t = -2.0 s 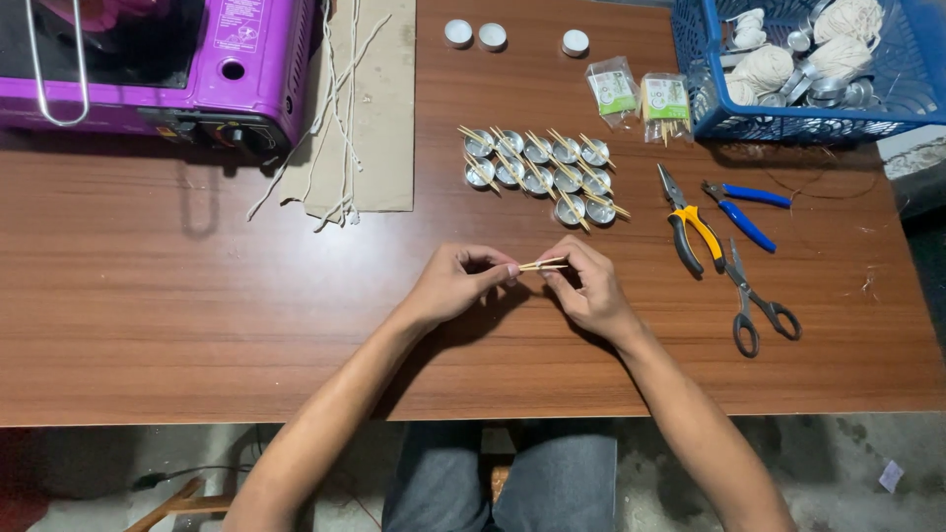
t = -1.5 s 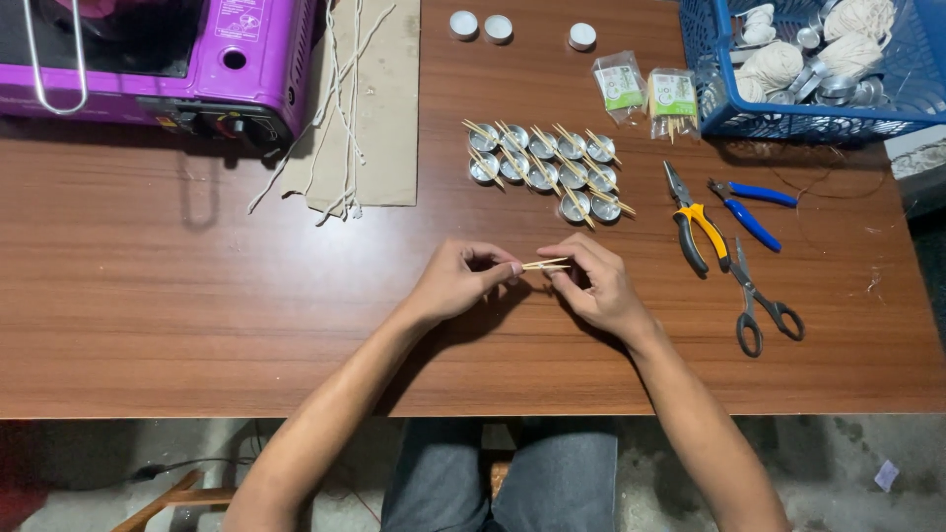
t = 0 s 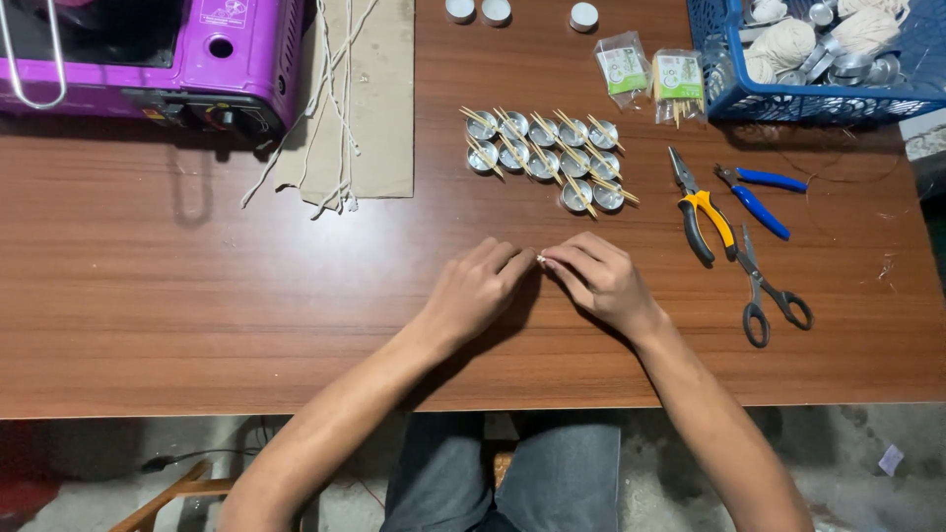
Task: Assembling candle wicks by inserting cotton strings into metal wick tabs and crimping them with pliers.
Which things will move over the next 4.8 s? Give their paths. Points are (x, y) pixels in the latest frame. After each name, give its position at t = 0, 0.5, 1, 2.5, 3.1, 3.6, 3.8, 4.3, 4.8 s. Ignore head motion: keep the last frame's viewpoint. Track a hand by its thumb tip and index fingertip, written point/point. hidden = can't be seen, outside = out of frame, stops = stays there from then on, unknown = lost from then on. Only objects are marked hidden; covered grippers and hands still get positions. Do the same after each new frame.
pair of toothpicks with short white wick: (540, 259) (538, 263) (537, 262) (535, 261) (534, 260) (526, 239) stops
left hand: (519, 266)/(529, 260) (517, 268)/(522, 267) (521, 269)/(521, 275) (530, 267)/(529, 267) (530, 266)/(529, 265) (516, 246)/(517, 242) stops
right hand: (545, 257)/(540, 254) (542, 260)/(537, 259) (542, 261)/(537, 260) (542, 258)/(536, 257) (540, 259)/(535, 254) (742, 202)/(732, 188) (720, 206)/(715, 195) (754, 167)/(752, 166) (607, 212)/(605, 199)

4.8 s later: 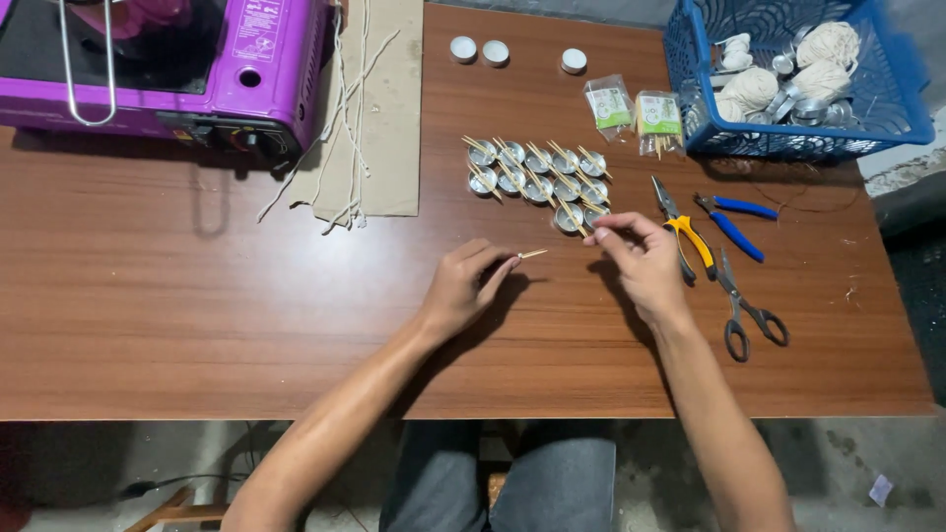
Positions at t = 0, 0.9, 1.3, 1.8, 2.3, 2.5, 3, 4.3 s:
right hand: (598, 232)/(596, 220) (540, 261)/(550, 245) (558, 264)/(562, 238) (578, 256)/(570, 249) (555, 260)/(563, 247) (550, 263)/(556, 257) (544, 265)/(541, 259) (528, 272)/(523, 263)

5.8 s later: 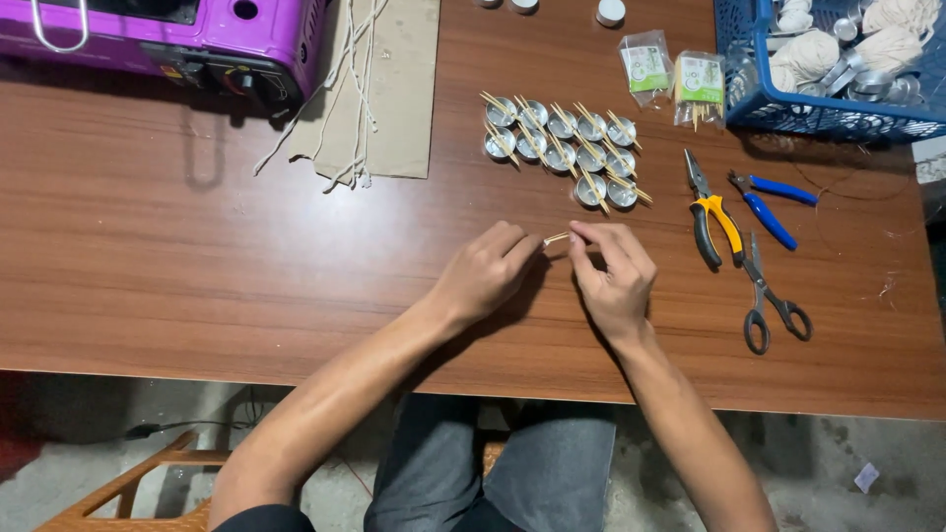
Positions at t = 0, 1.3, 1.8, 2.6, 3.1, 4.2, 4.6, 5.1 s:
right hand: (572, 235)/(569, 228) (553, 255)/(553, 236) (556, 250)/(553, 231) (558, 254)/(548, 241) (560, 259)/(550, 251) stops

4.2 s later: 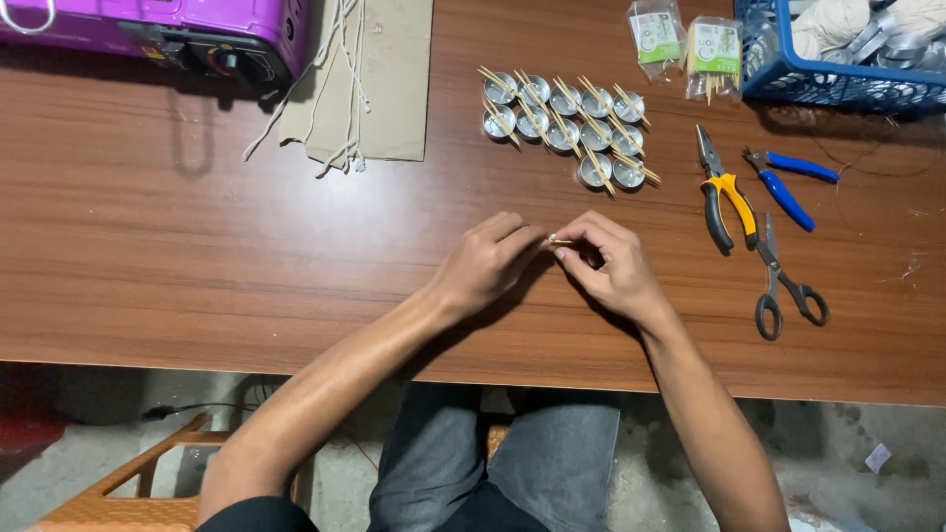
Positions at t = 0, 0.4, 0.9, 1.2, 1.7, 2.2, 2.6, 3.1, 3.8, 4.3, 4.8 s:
left hand: (541, 243)/(545, 239) (540, 241)/(544, 237) (540, 240)/(544, 237) (543, 239)/(544, 234) (542, 239)/(543, 234) (541, 238)/(541, 232) (533, 240)/(531, 241) (535, 242)/(524, 254) (539, 237)/(540, 237) (537, 241)/(544, 241) (532, 249)/(548, 242)
right hand: (554, 249)/(551, 240) (554, 243)/(550, 238) (555, 243)/(549, 238) (562, 242)/(549, 242) (560, 241)/(548, 245) (558, 237)/(550, 230) (553, 236)/(545, 229) (556, 237)/(548, 232) (561, 236)/(558, 221) stops

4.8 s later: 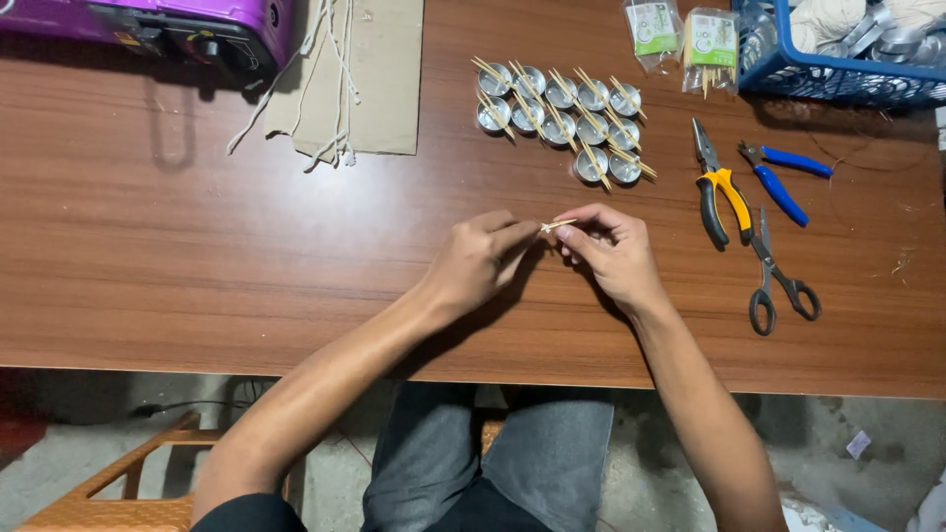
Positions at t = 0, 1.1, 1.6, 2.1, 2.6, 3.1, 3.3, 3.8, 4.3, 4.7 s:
pair of toothpicks with short white wick: (551, 226) (547, 233) (549, 235) (545, 230) (544, 232) (549, 251) (545, 273) (533, 236) stops
left hand: (530, 244)/(546, 236) (535, 238)/(547, 233) (533, 246)/(544, 242) (536, 235)/(545, 235) (529, 235)/(540, 229) (530, 256)/(540, 250) (528, 276)/(541, 272) (518, 241)/(526, 245) (527, 238)/(532, 238) (526, 242)/(533, 243)
right hand: (558, 230)/(555, 217) (556, 228)/(552, 224) (558, 233)/(554, 228) (558, 228)/(553, 223) (559, 232)/(551, 225) (555, 245)/(552, 237) (555, 260)/(553, 260) (551, 249)/(550, 247) (553, 236)/(556, 233) (552, 238)/(546, 230)

